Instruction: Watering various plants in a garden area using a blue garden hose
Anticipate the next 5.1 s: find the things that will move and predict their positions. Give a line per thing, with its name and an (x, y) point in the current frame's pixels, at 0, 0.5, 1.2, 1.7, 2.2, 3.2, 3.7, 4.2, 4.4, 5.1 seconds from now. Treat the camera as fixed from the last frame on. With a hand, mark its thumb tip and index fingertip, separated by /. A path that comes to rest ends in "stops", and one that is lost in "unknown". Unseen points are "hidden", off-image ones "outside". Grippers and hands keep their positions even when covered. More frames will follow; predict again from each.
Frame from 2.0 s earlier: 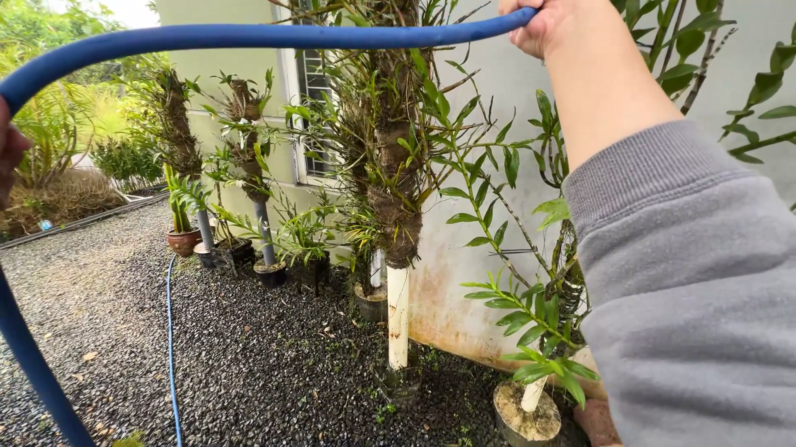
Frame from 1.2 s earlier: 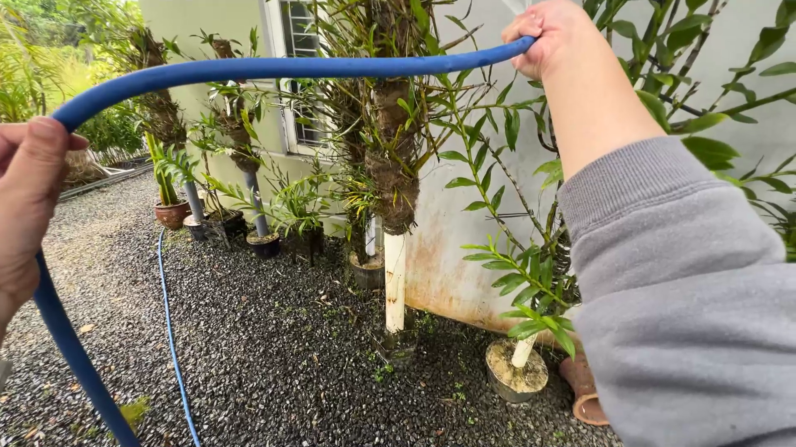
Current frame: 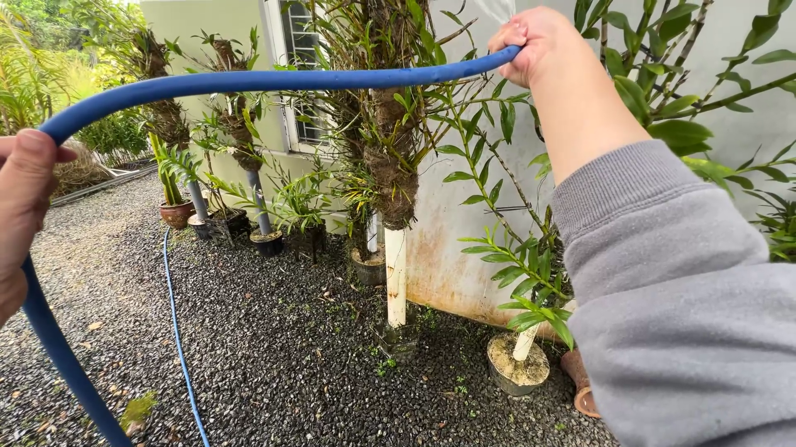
blue garden hose: (261, 81) (263, 81) (261, 83) (263, 82) (263, 89) (260, 97) (247, 119) (209, 100) (208, 111) (231, 143)
left hand: (36, 130)/(69, 160) (37, 130)/(70, 160) (39, 136)/(69, 162) (37, 133)/(68, 159) (42, 135)/(71, 157) (36, 146)/(65, 169) (24, 169)/(51, 189) outside outside/(5, 193) (10, 187)/(41, 205)
right hand: (509, 30)/(512, 26) (510, 30)/(514, 26) (511, 31)/(514, 27) (512, 29)/(518, 25) (511, 43)/(516, 37) (505, 43)/(507, 41) (476, 76)/(476, 73) (459, 35)/(463, 39) (459, 56)/(461, 57) (450, 109)/(454, 108)

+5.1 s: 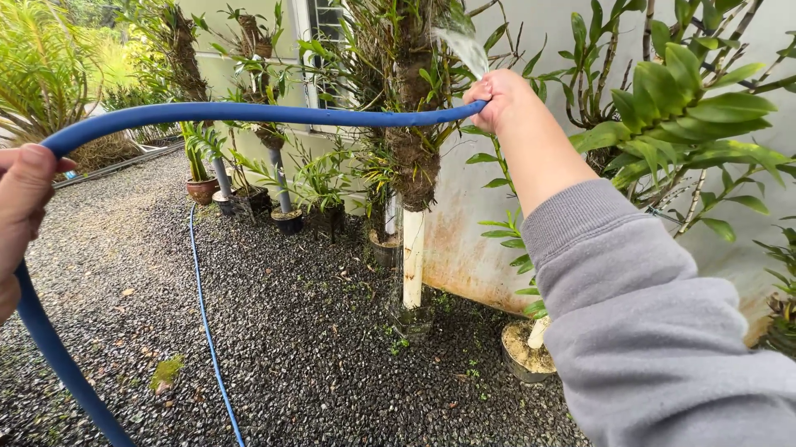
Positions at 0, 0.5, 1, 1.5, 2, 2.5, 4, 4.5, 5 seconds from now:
blue garden hose: (255, 112) (260, 124) (315, 137) (326, 157) (316, 177) (320, 184) (337, 339) (291, 317) (269, 306)
left hand: (41, 147)/(71, 167) (52, 153)/(78, 178) (138, 165)/(150, 176) (168, 178)/(175, 187) (160, 197)/(167, 206) (163, 211)/(168, 225) (188, 446)/(185, 431) unknown
right hand: (481, 84)/(486, 83) (479, 95)/(481, 96) (527, 99)/(524, 100) (520, 132)/(517, 131) (504, 154)/(507, 156) (500, 149)/(503, 156) (501, 261)/(507, 275) (481, 244)/(488, 256) (472, 228)/(478, 245)

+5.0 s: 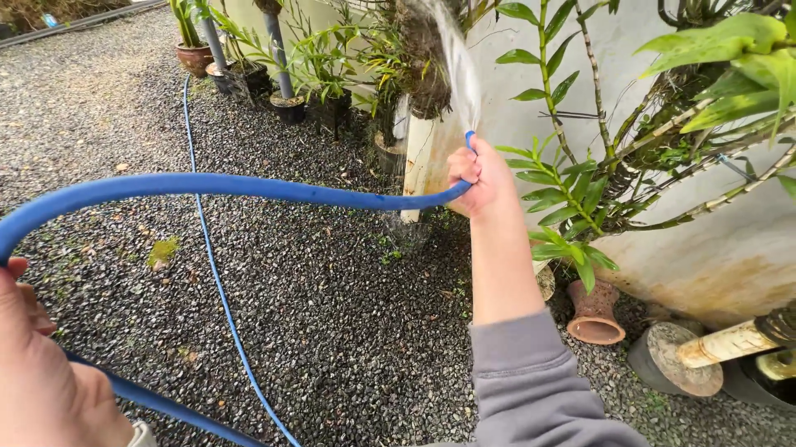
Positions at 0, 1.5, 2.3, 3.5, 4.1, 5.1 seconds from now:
blue garden hose: (224, 184) (219, 161) (273, 150) outside outside outside
right hand: (471, 132)/(473, 154) (456, 129)/(457, 130) (518, 115)/(517, 116) outside outside outside

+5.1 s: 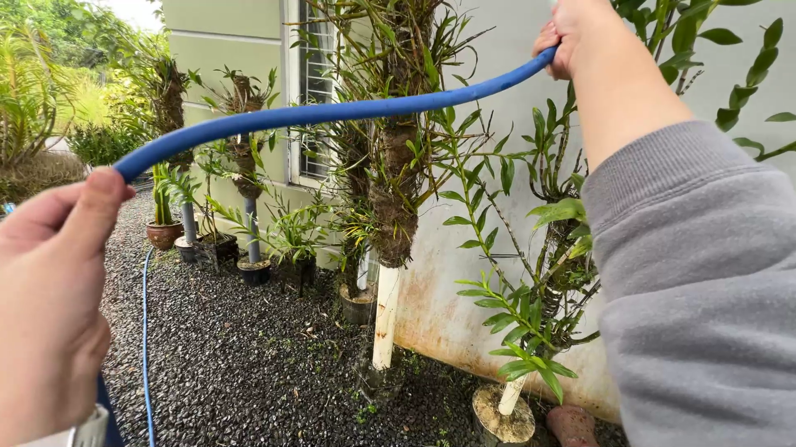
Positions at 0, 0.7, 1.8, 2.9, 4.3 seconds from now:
blue garden hose: (323, 113) (347, 134) (310, 131) (270, 137) (322, 209)
left hand: (109, 171)/(118, 184) (145, 188)/(150, 200) (92, 196)/(108, 222) (33, 214)/(60, 240) (143, 271)/(146, 277)
right hand: (554, 8)/(554, 20) (555, 52)/(558, 55) (518, 43)/(524, 49) (486, 46)/(494, 49) (500, 136)/(494, 139)

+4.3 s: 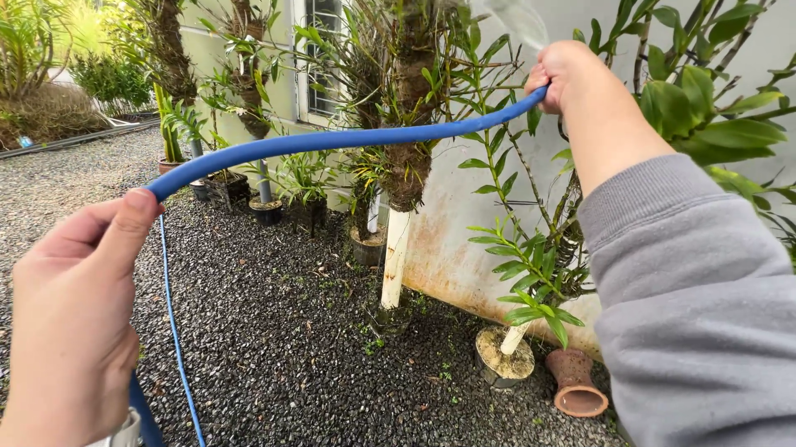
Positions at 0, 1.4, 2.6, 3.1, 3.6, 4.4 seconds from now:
blue garden hose: (336, 139) (355, 133) (383, 211) (344, 235) (316, 227) (298, 218)
left hand: (145, 194)/(150, 201) (160, 200)/(165, 214) (246, 250)/(246, 253) (204, 274)/(201, 272) (161, 278)/(159, 279) (130, 282)/(125, 281)
right hand: (541, 63)/(533, 65) (585, 28)/(578, 34) (567, 162)/(555, 153) (512, 188)/(506, 183) (494, 174)/(492, 170) (491, 155)/(479, 145)

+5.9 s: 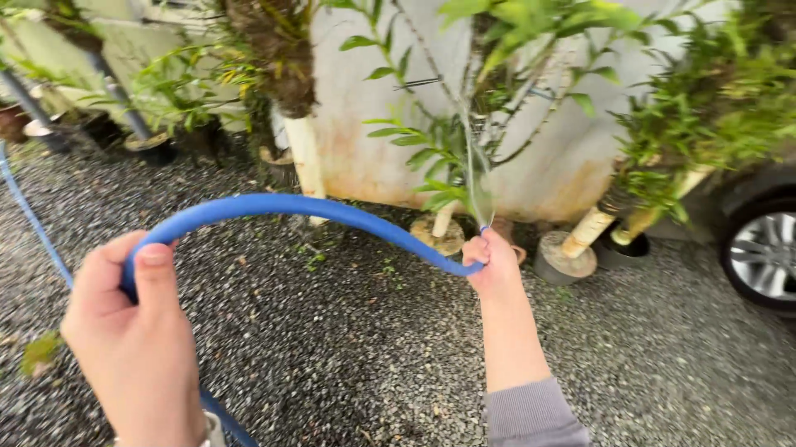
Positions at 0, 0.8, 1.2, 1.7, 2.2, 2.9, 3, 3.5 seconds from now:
blue garden hose: (298, 205) (377, 233) (478, 172) (528, 123) (508, 79) (515, 77) (513, 80) (526, 95)
left hand: (152, 243)/(160, 243) (242, 278)/(235, 276) (342, 250)/(329, 242) (361, 207)/(351, 206) (361, 138)/(348, 140) (383, 128)/(370, 127) (382, 130)/(370, 129) (386, 161)/(377, 162)
right hand: (485, 227)/(485, 233) (550, 226)/(558, 232) (698, 93)/(696, 91) outside outside outside outside outside

